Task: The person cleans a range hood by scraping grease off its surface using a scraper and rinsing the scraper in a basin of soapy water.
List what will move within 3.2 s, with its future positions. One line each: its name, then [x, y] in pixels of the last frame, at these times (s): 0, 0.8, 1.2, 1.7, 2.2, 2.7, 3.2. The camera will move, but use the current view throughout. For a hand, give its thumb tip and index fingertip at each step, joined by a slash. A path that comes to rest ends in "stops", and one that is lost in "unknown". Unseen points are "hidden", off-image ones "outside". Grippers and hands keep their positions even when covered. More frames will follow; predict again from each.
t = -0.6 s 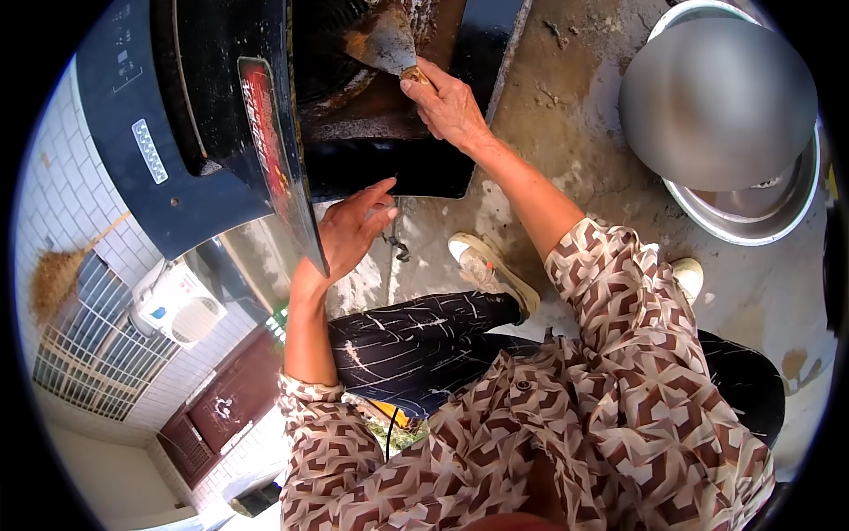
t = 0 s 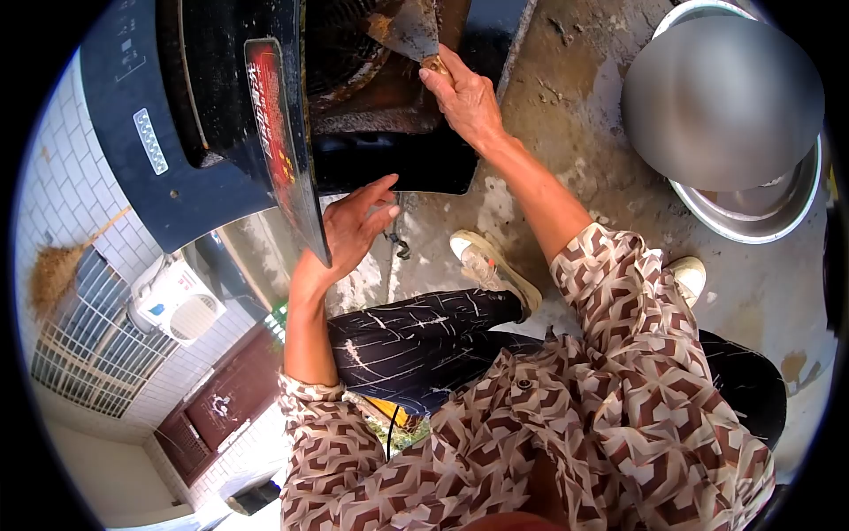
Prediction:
metal scraper with wooden handle: [414, 35] [399, 27] [443, 33] [438, 86] [387, 89] [362, 94] [355, 106]
left hand: [396, 209]/[392, 175] [397, 216]/[394, 182] [401, 211]/[397, 175] [381, 228]/[374, 198] [259, 192]/[226, 212] [237, 191]/[253, 176] [243, 186]/[260, 177]
right hand: [424, 75]/[433, 48] [414, 70]/[429, 37] [456, 72]/[466, 46] [469, 111]/[462, 84] [425, 111]/[417, 85] [399, 121]/[397, 97] [384, 135]/[387, 114]

